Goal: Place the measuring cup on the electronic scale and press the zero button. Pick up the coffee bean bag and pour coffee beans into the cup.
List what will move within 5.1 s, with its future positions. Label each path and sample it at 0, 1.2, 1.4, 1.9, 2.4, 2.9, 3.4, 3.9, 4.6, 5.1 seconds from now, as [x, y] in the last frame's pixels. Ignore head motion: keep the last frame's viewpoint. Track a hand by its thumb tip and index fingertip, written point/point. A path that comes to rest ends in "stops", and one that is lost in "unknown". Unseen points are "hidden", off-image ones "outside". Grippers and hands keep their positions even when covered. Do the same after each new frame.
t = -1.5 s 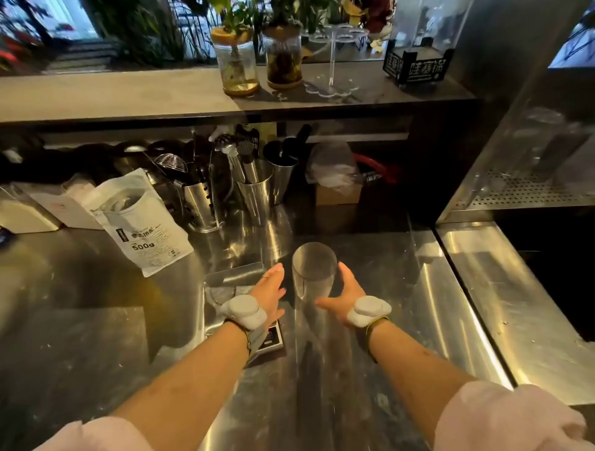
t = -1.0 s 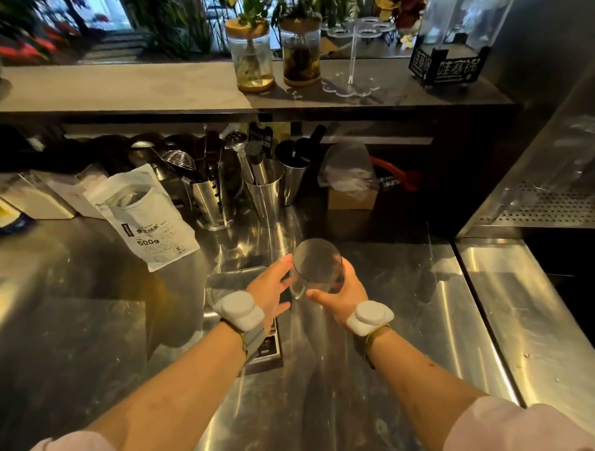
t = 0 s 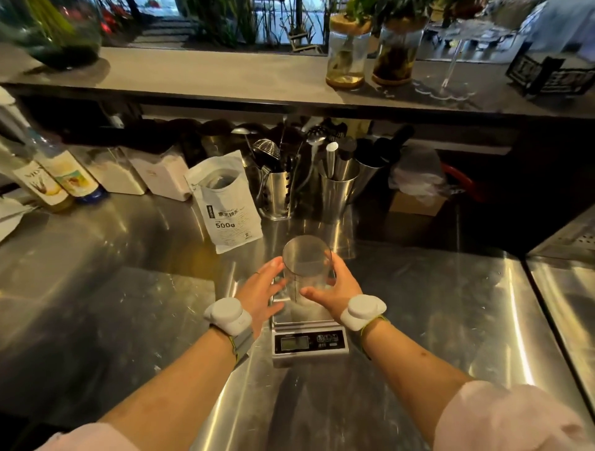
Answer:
white coffee bean bag: [226, 205] [226, 205] [226, 205] [226, 205] [226, 205] [227, 205] [228, 214] [199, 271] [281, 396] [407, 350]
left hand: [281, 258]/[282, 254] [279, 313]/[282, 318] [283, 313]/[284, 319] [279, 312]/[281, 317] [263, 281]/[265, 285] [233, 204]/[223, 178] [226, 208]/[223, 219] [194, 241]/[186, 256] [273, 375]/[266, 403] [436, 335]/[443, 358]
right hand: [299, 291]/[317, 251] [333, 330]/[347, 338] [316, 334]/[345, 335] [316, 336]/[345, 334] [319, 332]/[333, 332] [321, 329]/[324, 333] [329, 334]/[334, 352] [330, 345]/[337, 368] [328, 387]/[340, 413] [434, 366]/[404, 400]

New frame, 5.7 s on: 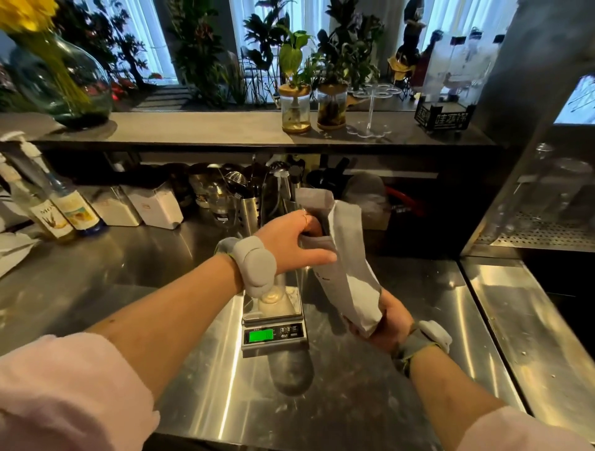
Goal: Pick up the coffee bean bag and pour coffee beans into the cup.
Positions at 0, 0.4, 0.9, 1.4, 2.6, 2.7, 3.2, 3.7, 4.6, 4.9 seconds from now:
white coffee bean bag: [342, 261] [313, 232] [296, 221] [303, 215] [308, 222] [310, 222] [311, 223] [310, 219] stops
left hand: [336, 253]/[325, 236] [295, 216]/[291, 183] [263, 180]/[259, 166] [279, 170]/[271, 168] [260, 210]/[247, 216] [261, 214]/[249, 218] [262, 221]/[260, 221] stops
right hand: [365, 283]/[344, 289] [345, 253]/[334, 259] [332, 236]/[332, 248] [336, 225]/[340, 238] [345, 207]/[349, 205] [346, 206]/[351, 204] [344, 200]/[350, 196] [342, 194]/[347, 188] [339, 192]/[348, 182] [339, 193]/[348, 182]

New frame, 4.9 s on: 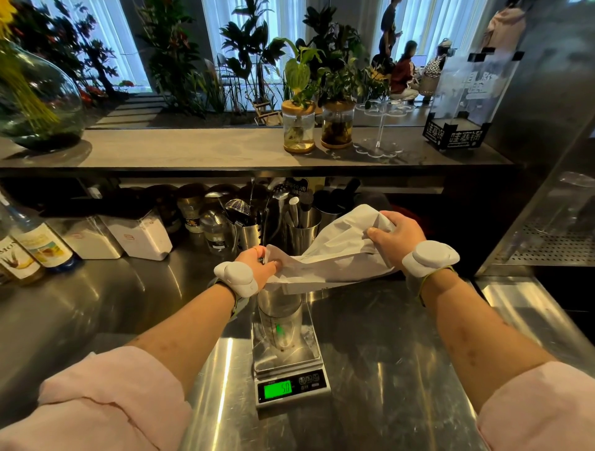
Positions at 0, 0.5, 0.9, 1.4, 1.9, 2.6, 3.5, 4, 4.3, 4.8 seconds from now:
left hand: [278, 262]/[275, 255] [277, 264]/[275, 257] [277, 265]/[275, 258] [274, 264]/[272, 255] [272, 263]/[272, 253] [272, 266]/[271, 257] [267, 268]/[270, 259] stops
right hand: [366, 227]/[373, 213] [364, 225]/[370, 210] [363, 221]/[368, 208] [358, 218]/[360, 207] [356, 219]/[358, 209] [356, 216]/[358, 197] [351, 213]/[354, 202] [353, 212]/[357, 208] [352, 212]/[356, 207] [353, 210]/[358, 199]

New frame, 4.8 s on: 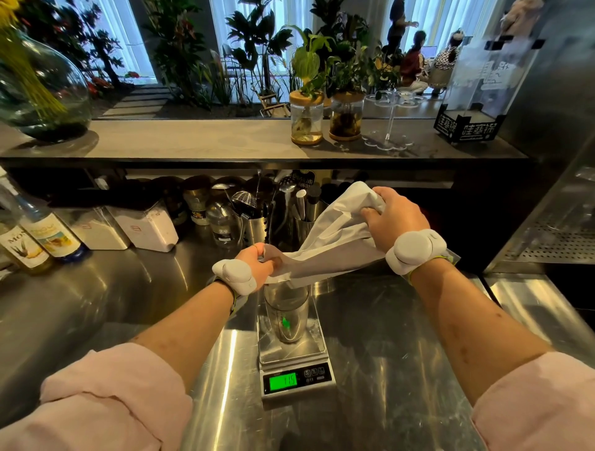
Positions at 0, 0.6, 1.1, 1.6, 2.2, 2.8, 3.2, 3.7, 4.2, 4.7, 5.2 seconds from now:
right hand: [362, 204]/[368, 192] [367, 202]/[371, 197] [364, 202]/[369, 191] [364, 201]/[369, 190] [367, 203]/[372, 196] [366, 201]/[371, 190] [366, 200]/[371, 190] [364, 198]/[369, 186] [363, 194]/[368, 183] [357, 190]/[364, 173] [358, 191]/[364, 174]

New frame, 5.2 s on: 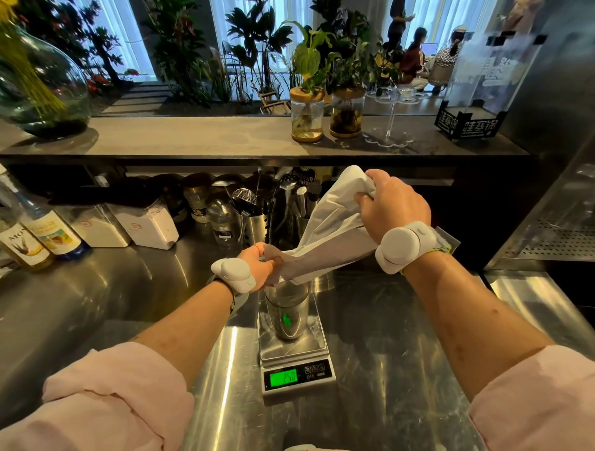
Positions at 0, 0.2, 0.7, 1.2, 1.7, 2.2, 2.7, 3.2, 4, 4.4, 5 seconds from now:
right hand: [358, 188]/[365, 171] [357, 186]/[363, 171] [358, 187]/[366, 172] [360, 189]/[368, 173] [361, 190]/[368, 174] [361, 188]/[368, 174] [359, 188]/[365, 172] [371, 196]/[373, 188] [364, 191]/[366, 179] [358, 187]/[361, 173] [353, 185]/[356, 165]

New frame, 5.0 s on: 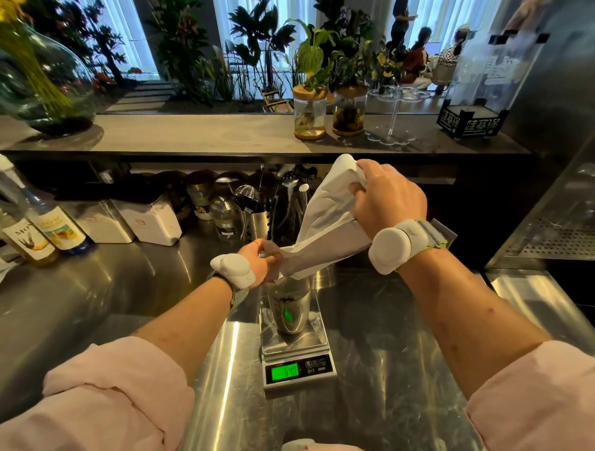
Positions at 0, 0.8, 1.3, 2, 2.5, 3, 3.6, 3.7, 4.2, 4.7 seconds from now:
white coffee bean bag: [327, 222] [327, 223] [329, 224] [333, 227] [336, 230] [341, 236] [344, 245] [344, 247] [341, 244] [336, 235]
left hand: [274, 257]/[273, 251] [275, 257]/[276, 253] [276, 258]/[280, 251] [277, 256]/[279, 249] [280, 253]/[280, 245] [283, 247]/[284, 240] [291, 241]/[288, 237] [291, 240]/[290, 237] [287, 242]/[286, 240] [280, 251]/[283, 244]
right hand: [355, 181]/[358, 161] [356, 182]/[358, 163] [357, 186]/[361, 166] [364, 186]/[367, 174] [375, 189]/[375, 182] [386, 198]/[382, 198] [392, 221]/[387, 226] [392, 223]/[388, 227] [391, 215]/[384, 221] [381, 196]/[376, 191]

